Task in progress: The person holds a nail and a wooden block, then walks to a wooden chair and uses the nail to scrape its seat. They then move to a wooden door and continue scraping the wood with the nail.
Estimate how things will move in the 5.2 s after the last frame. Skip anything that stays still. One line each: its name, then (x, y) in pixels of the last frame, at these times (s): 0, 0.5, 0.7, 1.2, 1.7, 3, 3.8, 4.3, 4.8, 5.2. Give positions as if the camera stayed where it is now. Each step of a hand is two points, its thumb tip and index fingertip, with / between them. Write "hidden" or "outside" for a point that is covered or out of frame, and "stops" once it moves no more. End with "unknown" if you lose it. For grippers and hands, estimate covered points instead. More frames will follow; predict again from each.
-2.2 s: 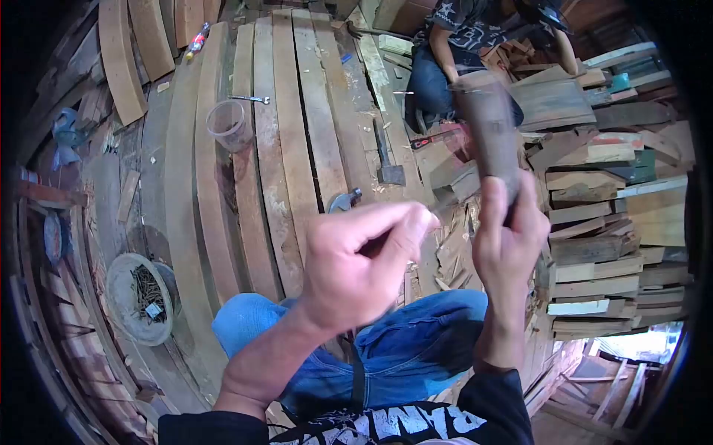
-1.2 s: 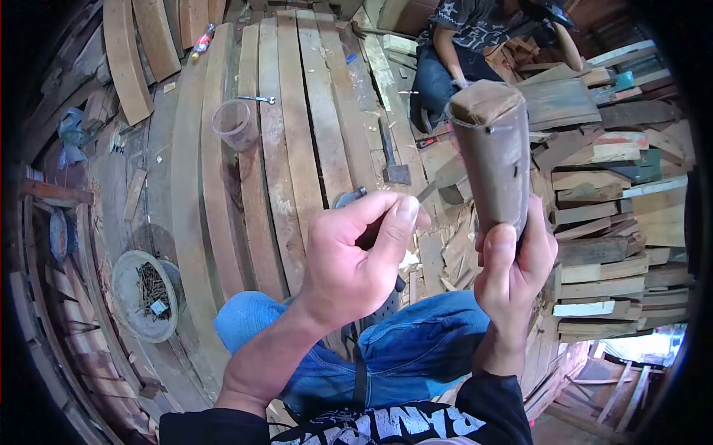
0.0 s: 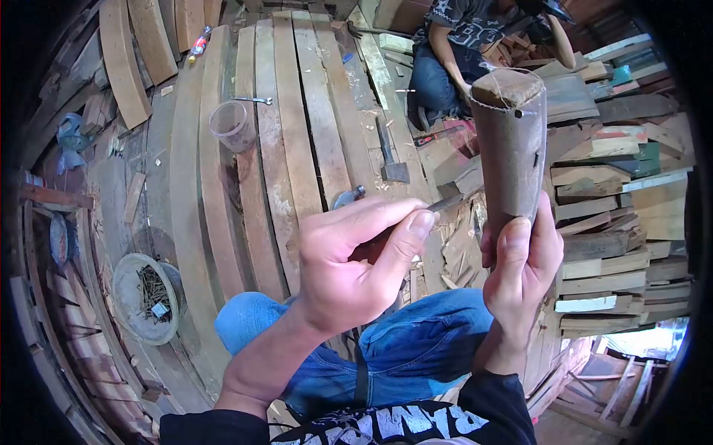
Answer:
sandpaper-wrapped wooden block: (511, 150) (497, 174) (454, 175) (508, 131) (496, 175) (544, 151) (530, 149) (533, 171) (438, 186) (499, 141)
thin dark pointed nail: (441, 205) (441, 199) (428, 200) (440, 200) (443, 202) (462, 241) (462, 241) (451, 221) (440, 207) (430, 197)
left hand: (421, 219)/(424, 206) (421, 213)/(423, 201) (421, 211)/(423, 199) (420, 207)/(419, 196) (420, 216)/(425, 202) (427, 245)/(439, 225) (417, 240)/(440, 228) (418, 229)/(428, 218) (407, 214)/(404, 205) (406, 213)/(406, 188)
right hand: (498, 214)/(498, 190) (478, 247)/(490, 201) (449, 238)/(481, 196) (505, 182)/(506, 175) (484, 244)/(497, 200) (523, 218)/(521, 195) (512, 216)/(513, 188) (510, 237)/(512, 195) (439, 235)/(478, 192) (495, 194)/(507, 176)

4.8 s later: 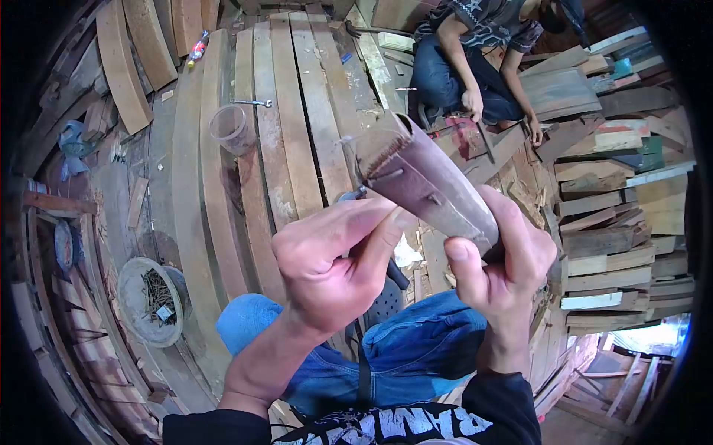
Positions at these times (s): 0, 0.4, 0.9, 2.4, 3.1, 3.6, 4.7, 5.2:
sandpaper-wrapped wooden block: (430, 187) (493, 138) (424, 190) (475, 127) (463, 182) (478, 122) (493, 117) (434, 170)
thin dark pointed nail: (432, 209) (422, 198) hidden (402, 197) (407, 203) (426, 215) hidden (389, 181)
left hand: (398, 217)/(395, 207) (397, 215)/(396, 191) (398, 219)/(392, 200) (391, 212)/(384, 200) (390, 218)/(384, 197) (409, 226)/(403, 214) (411, 239)/(411, 224) (380, 199)/(383, 196)
right hand: (431, 237)/(472, 192) (491, 194)/(503, 175) (428, 237)/(467, 195) (476, 170)/(487, 163) (457, 249)/(484, 204) (469, 171)/(495, 160) (472, 166)/(493, 157) (434, 232)/(469, 190)

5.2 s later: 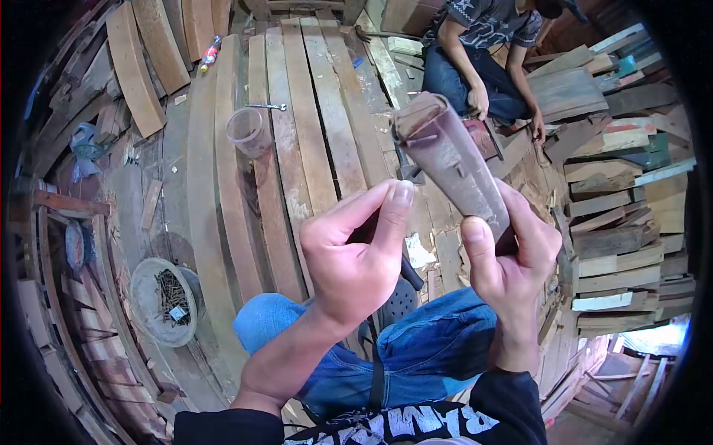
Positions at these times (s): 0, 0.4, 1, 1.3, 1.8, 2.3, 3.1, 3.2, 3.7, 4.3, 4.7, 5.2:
sandpaper-wrapped wooden block: (453, 165) (446, 155) (477, 156) (440, 177) (475, 162) (503, 117) (484, 116) (522, 114) (434, 190) (504, 123) (503, 170) (449, 192)
thin dark pointed nail: (412, 175) (413, 175) (427, 180) (410, 186) (418, 182) (424, 184) (434, 186) (435, 186) (436, 190) stops
left hand: (404, 191)/(406, 189) (403, 191)/(400, 185) (412, 200)/(410, 197) (411, 198)/(410, 195) (411, 201)/(410, 196) (450, 230)/(448, 228) (444, 228)/(444, 221) (439, 206)/(443, 211) (414, 198)/(417, 206) (426, 210)/(427, 215) (429, 213)/(427, 210) (423, 210)/(424, 206)
right hand: (455, 221)/(485, 182) (448, 200)/(478, 170) (476, 210)/(494, 178) (447, 217)/(482, 180) (479, 208)/(498, 176) (504, 152)/(524, 144) (489, 154)/(513, 142) (514, 149)/(523, 141) (441, 233)/(477, 187) (503, 163)/(512, 150) (492, 236)/(520, 183) (454, 242)/(496, 184)

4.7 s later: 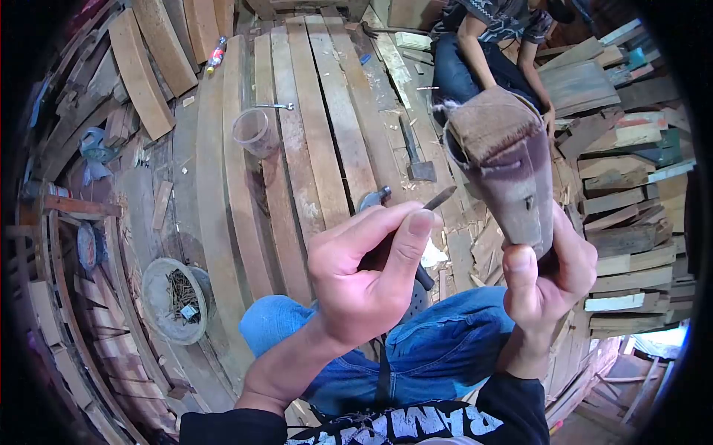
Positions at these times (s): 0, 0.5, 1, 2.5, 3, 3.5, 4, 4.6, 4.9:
sandpaper-wrapped wooden block: (507, 172) (447, 197) (491, 117) (503, 177) (537, 169) (485, 201) (484, 129) (492, 206) (454, 208)
thin dark pointed nail: (439, 199) (438, 199) (437, 198) (435, 207) (439, 209) (424, 207) stops
left hand: (425, 221)/(424, 216) (419, 217)/(421, 212) (425, 215)/(430, 222) (427, 227)/(430, 223) (426, 225)/(428, 215) (421, 223)/(417, 206) (442, 248)/(437, 239) (423, 224)/(417, 213) (422, 221)/(417, 221)
right hand: (493, 246)/(526, 186) (451, 251)/(500, 188) (496, 162)/(522, 139) (492, 247)/(516, 207) (512, 245)/(518, 210) (464, 259)/(502, 212) (489, 168)/(520, 169) (479, 272)/(504, 231) (451, 253)/(491, 223)

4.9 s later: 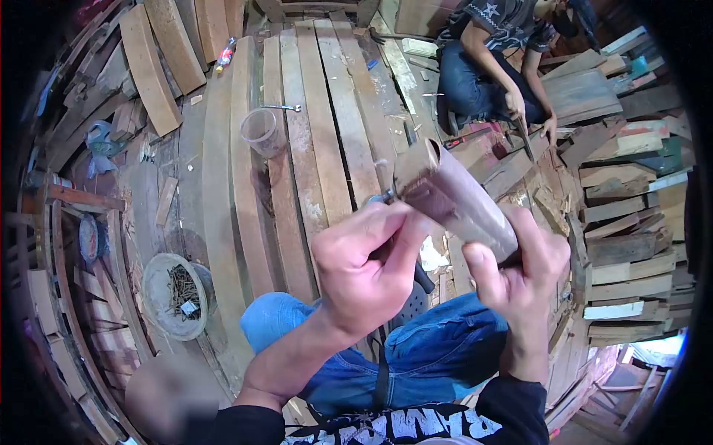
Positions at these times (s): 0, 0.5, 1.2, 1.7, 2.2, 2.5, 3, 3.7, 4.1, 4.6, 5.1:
sandpaper-wrapped wooden block: (457, 202) (518, 154) (503, 128) (508, 176) (468, 210) (506, 138) (488, 191) (507, 150) (448, 207) (488, 145) (573, 182)
thin dark pointed nail: (434, 202) (439, 202) (447, 209) (453, 215) (442, 206) (436, 201) (426, 192) (439, 199) (446, 204) (455, 211) (473, 241)
left hand: (427, 213)/(422, 214) (424, 220)/(426, 200) (464, 264)/(462, 253) (438, 227)/(434, 221) (432, 222)/(431, 215) (451, 239)/(446, 233) (420, 207)/(416, 192) (418, 208)/(418, 198) (422, 214)/(421, 207) (437, 221)/(435, 210) (456, 250)/(455, 230)
right hand: (454, 245)/(491, 218) (509, 204)/(511, 208) (497, 164)/(519, 168) (500, 233)/(503, 213) (459, 260)/(497, 223) (510, 167)/(529, 173) (471, 247)/(497, 218) (497, 195)/(508, 199) (447, 253)/(483, 226) (492, 177)/(499, 186) (500, 243)/(503, 203)

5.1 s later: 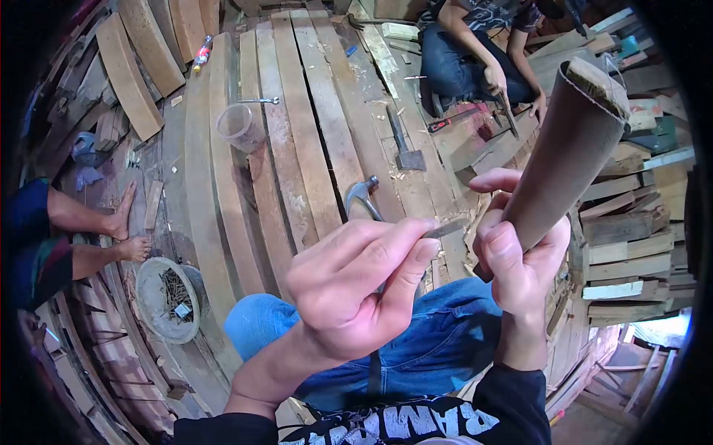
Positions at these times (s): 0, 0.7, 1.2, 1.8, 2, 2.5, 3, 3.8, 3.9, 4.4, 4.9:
sandpaper-wrapped wooden block: (563, 156) (542, 147) (420, 109) hidden hidden hidden hidden hidden hidden hidden hidden
thin dark pointed nail: (444, 229) (451, 228) (379, 149) hidden hidden hidden hidden hidden hidden hidden hidden
left hand: (425, 240)/(421, 218) (429, 241)/(429, 217) (374, 166)/(368, 151) unknown
right hand: (476, 231)/(481, 183) (457, 233)/(472, 182) (393, 149)/(410, 140) unknown

